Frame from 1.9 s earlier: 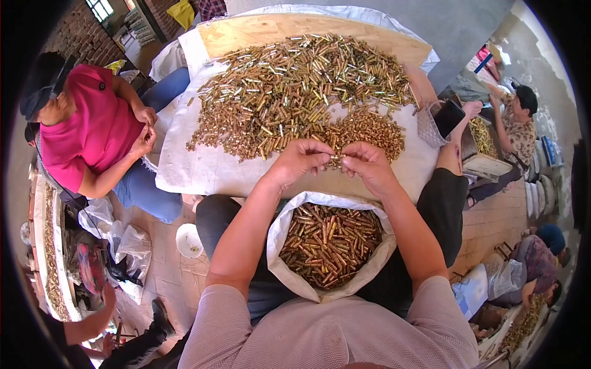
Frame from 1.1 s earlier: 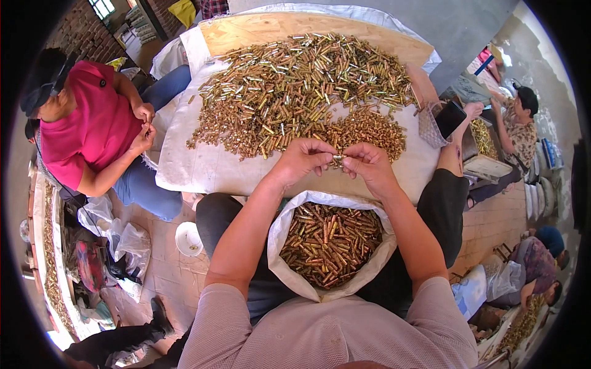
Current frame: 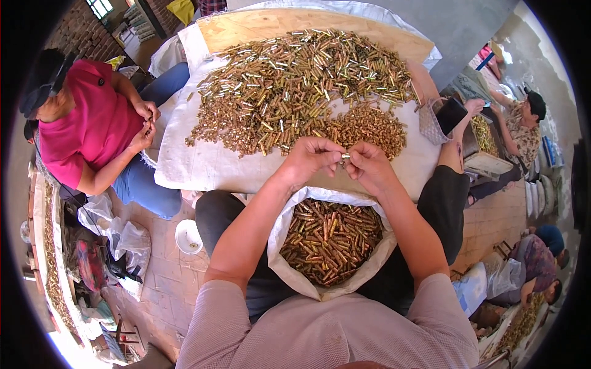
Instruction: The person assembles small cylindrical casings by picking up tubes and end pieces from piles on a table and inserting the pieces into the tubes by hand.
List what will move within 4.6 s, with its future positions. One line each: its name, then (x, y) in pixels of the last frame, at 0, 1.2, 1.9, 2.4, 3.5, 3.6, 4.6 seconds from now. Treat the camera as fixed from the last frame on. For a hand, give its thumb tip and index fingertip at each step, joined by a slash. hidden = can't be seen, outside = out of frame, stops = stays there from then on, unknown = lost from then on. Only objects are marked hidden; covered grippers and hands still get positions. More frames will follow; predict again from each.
brass-colored metal tube: hidden hidden (333, 152) (339, 154) (344, 155) (345, 155) hidden
left hand: (340, 155)/(344, 153) (312, 151)/(310, 145) (328, 155)/(330, 152) (334, 156)/(337, 152) (339, 156)/(342, 153) (339, 156)/(342, 153) (289, 147)/(291, 143)
right hand: (355, 151)/(352, 152) (337, 168)/(338, 164) (350, 146)/(347, 149) (350, 148)/(348, 152) (352, 149)/(350, 153) (352, 149)/(349, 153) (349, 171)/(349, 167)

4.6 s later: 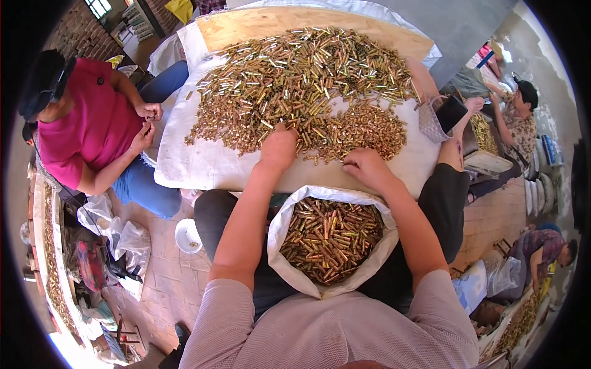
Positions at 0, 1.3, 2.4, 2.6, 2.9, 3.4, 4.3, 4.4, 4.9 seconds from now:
brass-colored metal tube: hidden (325, 143) (338, 154) (342, 156) (345, 155) (345, 152) hidden hidden hidden
left hand: (288, 145)/(290, 141) (325, 143)/(325, 139) (332, 154)/(331, 149) (336, 154)/(336, 150) (337, 152)/(337, 149) (337, 149)/(337, 145) (296, 145)/(293, 142) (295, 144)/(293, 142) (311, 146)/(314, 142)
right hand: (348, 169)/(349, 165) (349, 151)/(346, 150) (348, 154)/(346, 152) (351, 154)/(349, 152) (354, 153)/(351, 152) (354, 151)/(348, 148) (332, 165)/(334, 161) (331, 164)/(334, 161) (340, 154)/(340, 151)

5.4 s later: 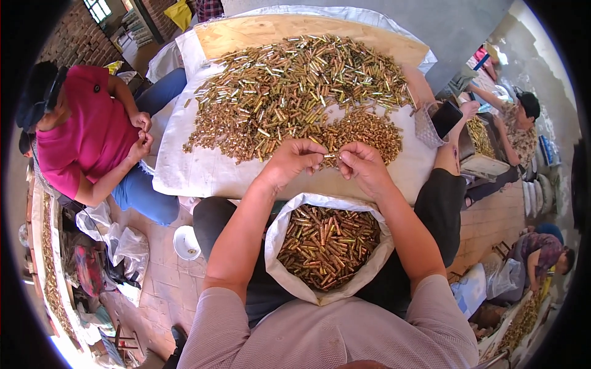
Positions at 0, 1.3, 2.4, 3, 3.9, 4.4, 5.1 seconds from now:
brass-colored metal tube: hidden hidden hidden hidden (313, 149) (328, 158) (333, 163)
left hand: (321, 158)/(325, 154) (330, 158)/(334, 153) (322, 151)/(327, 150) (292, 156)/(290, 153) (315, 152)/(316, 146) (323, 152)/(322, 152) (327, 154)/(327, 156)
right hand: (344, 153)/(341, 152) (351, 152)/(346, 153) (346, 157)/(342, 156) (330, 173)/(326, 170) (330, 163)/(329, 163) (338, 156)/(336, 157) (340, 159)/(338, 159)

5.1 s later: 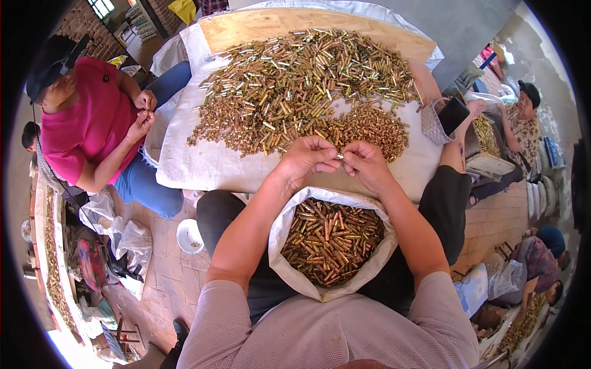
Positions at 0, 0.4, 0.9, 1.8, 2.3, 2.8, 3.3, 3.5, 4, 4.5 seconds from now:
brass-colored metal tube: (339, 157) (320, 135) hidden hidden hidden hidden hidden hidden hidden hidden
brass-colored metal tube: hidden hidden hidden (322, 148) (322, 148) (327, 150) (330, 153) (331, 154) (340, 155) (342, 156)
left hand: (333, 148)/(333, 150) (322, 145)/(321, 145) (313, 157)/(308, 157) (319, 149)/(321, 144) (317, 149)/(321, 146) (322, 151)/(325, 148) (325, 153)/(330, 151) (327, 153)/(331, 151) (334, 154)/(338, 153) (336, 152)/(340, 151)
right hand: (345, 153)/(344, 154) (352, 160)/(350, 160) (332, 169)/(329, 164) (329, 172)/(321, 168) (328, 174)/(324, 168) (338, 154)/(338, 150) (337, 156)/(338, 153) (339, 156)/(339, 155) (348, 154)/(346, 151) (351, 150)/(350, 151)

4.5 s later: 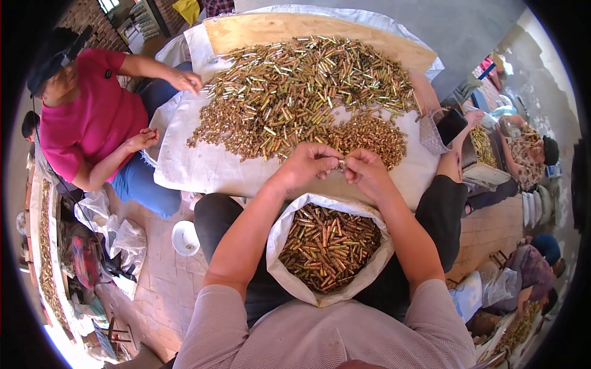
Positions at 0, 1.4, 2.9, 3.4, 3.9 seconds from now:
left hand: (335, 159)/(339, 158) (303, 155)/(303, 152) (328, 152)/(328, 151) (333, 156)/(333, 155) (311, 149)/(311, 147)
right hand: (350, 157)/(350, 158) (332, 182)/(330, 180) (345, 163)/(344, 161) (348, 161)/(348, 161) (349, 191)/(350, 193)

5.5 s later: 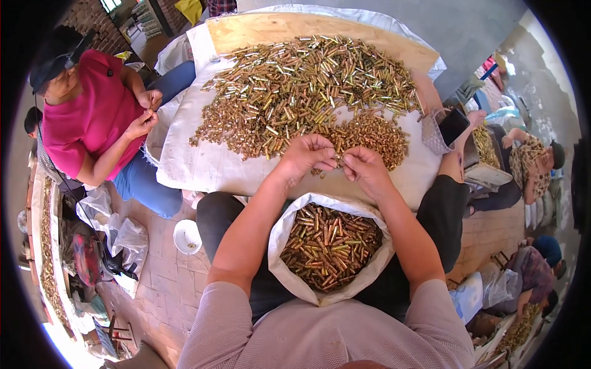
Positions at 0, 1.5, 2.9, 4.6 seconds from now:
brass-colored metal tube: hidden hidden (347, 157) (360, 161)
left hand: (331, 149)/(332, 148) (314, 137)/(313, 137) (344, 160)/(343, 156) (352, 158)/(355, 156)
right hand: (347, 155)/(345, 155) (345, 181)/(344, 182) (366, 161)/(363, 156) (374, 157)/(370, 158)

